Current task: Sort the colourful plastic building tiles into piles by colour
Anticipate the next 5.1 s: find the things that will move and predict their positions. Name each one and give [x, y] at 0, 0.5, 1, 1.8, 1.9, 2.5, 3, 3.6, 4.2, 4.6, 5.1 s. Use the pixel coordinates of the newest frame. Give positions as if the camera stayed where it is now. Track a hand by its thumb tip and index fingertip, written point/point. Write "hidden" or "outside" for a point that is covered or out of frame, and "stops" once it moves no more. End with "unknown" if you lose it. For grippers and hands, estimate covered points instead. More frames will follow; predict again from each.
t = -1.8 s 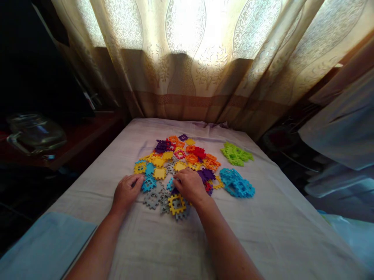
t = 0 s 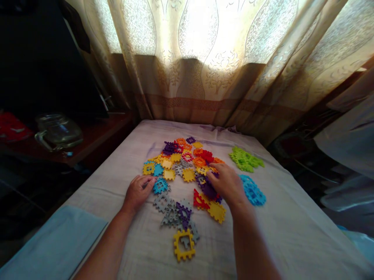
blue cut-out tile: [160, 186] [157, 184] [188, 179] [229, 193] [236, 196] [272, 209] stops
solid blue square tile: [158, 170] [158, 170] [158, 170] [158, 170] [158, 170] [154, 170] [176, 172] [260, 189] [266, 194] stops
yellow window tile: [148, 168] [148, 168] [148, 168] [140, 170] [140, 171] [140, 172] [140, 172] [142, 172] [141, 176] stops
left hand: [155, 180]/[157, 181] [146, 176]/[149, 173] [150, 179]/[150, 173] [142, 178]/[137, 173] [141, 179]/[138, 173] [139, 179]/[138, 176] [139, 179]/[137, 175] [139, 176]/[137, 176] [136, 179]/[137, 177] [134, 180]/[138, 174] [136, 178]/[137, 173]
right hand: [208, 172]/[208, 166] [165, 183]/[167, 185] [195, 176]/[192, 177] [262, 184]/[260, 186] [247, 179]/[245, 178] [153, 177]/[157, 170] [174, 177]/[178, 166] [256, 186]/[260, 185] [182, 174]/[180, 172] [150, 170]/[149, 167] [149, 168]/[152, 159]

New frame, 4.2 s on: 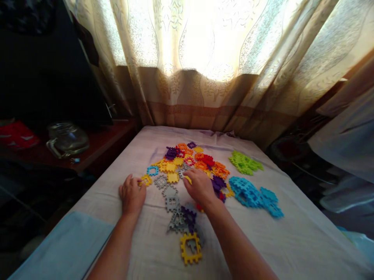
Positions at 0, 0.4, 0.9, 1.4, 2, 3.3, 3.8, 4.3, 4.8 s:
blue frame tile: [153, 171] [151, 171] [154, 168] [259, 188] hidden hidden hidden hidden hidden
yellow square frame tile: [191, 248] [191, 248] [191, 248] [191, 248] [194, 239] [179, 216] stops
left hand: [141, 183]/[141, 182] [139, 185]/[142, 179] [140, 183]/[141, 178] [144, 180]/[141, 174] [198, 249]/[206, 224] [148, 179]/[145, 170] [150, 179]/[147, 172] [154, 177]/[150, 168] [153, 176]/[150, 168]
right hand: [185, 178]/[183, 177] [154, 175]/[153, 172] [153, 173]/[156, 164] [254, 187]/[257, 184] [251, 202]/[248, 192] [196, 145]/[197, 145] [173, 157]/[173, 155] [247, 198]/[263, 183] [228, 192]/[233, 175]

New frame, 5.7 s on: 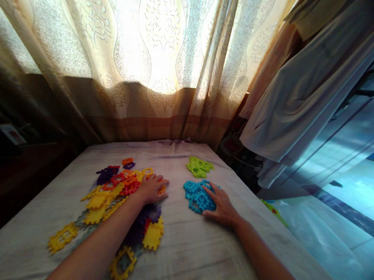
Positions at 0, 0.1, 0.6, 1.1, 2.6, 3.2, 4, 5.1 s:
pile of blue tiles: [200, 197] [198, 196] [173, 184] [167, 177] [176, 169] [175, 169] [176, 168] [179, 172]
left hand: [166, 195]/[168, 183] [162, 197]/[165, 184] [157, 201]/[159, 186] [164, 191]/[158, 186] [167, 179]/[164, 171] [169, 179]/[170, 163] [170, 177]/[170, 168] [109, 279]/[114, 250]
right hand: [202, 213]/[203, 187] [198, 213]/[197, 187] [171, 194]/[176, 178] [167, 182]/[173, 168] [196, 155]/[191, 152] [183, 157]/[180, 156] [182, 163]/[182, 159] [157, 251]/[156, 231]

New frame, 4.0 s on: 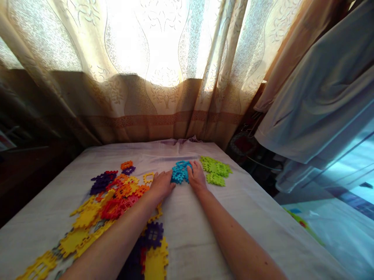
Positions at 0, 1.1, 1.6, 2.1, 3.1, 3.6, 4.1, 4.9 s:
solid purple tile: hidden [153, 237] [153, 237] [152, 246] [213, 231] [207, 236] [208, 245] [208, 245]
purple cut-out tile: hidden hidden hidden hidden [149, 249] [149, 249] [147, 249] [210, 230]
left hand: [174, 184]/[175, 172] outside outside outside outside outside stops
right hand: [189, 166]/[188, 161] outside/[159, 260] outside/[162, 259] outside/[146, 271] [223, 232]/[219, 222] [218, 234]/[215, 224] [157, 248]/[155, 229] [207, 229]/[210, 214]

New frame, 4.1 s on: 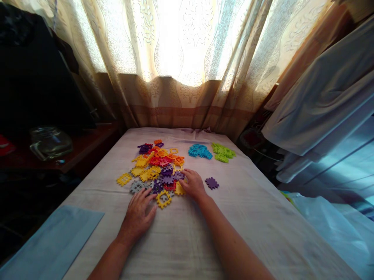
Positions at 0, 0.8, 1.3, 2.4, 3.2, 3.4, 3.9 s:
purple cut-out tile: [178, 176] [213, 176] hidden [215, 179] hidden hidden hidden
solid purple square tile: [168, 180] [168, 180] [168, 180] [178, 175] [207, 180] [215, 182] [215, 182]
right hand: [181, 180]/[180, 173] [211, 179]/[215, 173] [203, 179]/[201, 175] [179, 179]/[181, 170] [197, 175]/[195, 169] [183, 181]/[178, 174] [179, 179]/[176, 176]

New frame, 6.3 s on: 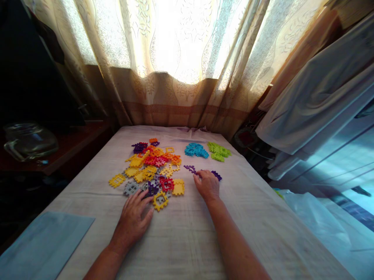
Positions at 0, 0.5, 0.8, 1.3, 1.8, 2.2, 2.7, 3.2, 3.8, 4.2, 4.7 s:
purple frame tile: [191, 169] [209, 176] [209, 178] hidden hidden hidden hidden hidden hidden hidden hidden
purple triangular tile: [153, 188] [153, 188] [153, 188] [152, 189] [177, 173] [209, 176] [210, 182] hidden hidden hidden hidden
small purple frame tile: hidden hidden hidden hidden hidden hidden [158, 181] [158, 181] [196, 174] [208, 181] [208, 181]
left hand: [150, 209]/[152, 199] [149, 208]/[152, 199] [150, 208]/[152, 198] [142, 205]/[145, 196] [142, 205]/[145, 196] [143, 204]/[145, 196] [143, 206]/[146, 195] [144, 206]/[147, 195] [143, 205]/[146, 195] [137, 182]/[139, 175] [143, 141]/[137, 139]
right hand: [196, 175]/[196, 175] [212, 176]/[213, 173] [174, 185]/[172, 184] [150, 195]/[153, 189] [176, 175]/[176, 172] [210, 176]/[209, 174] [170, 184]/[168, 177] [163, 185]/[160, 184] [196, 178]/[195, 178] [184, 182]/[180, 182] [185, 179]/[181, 182]

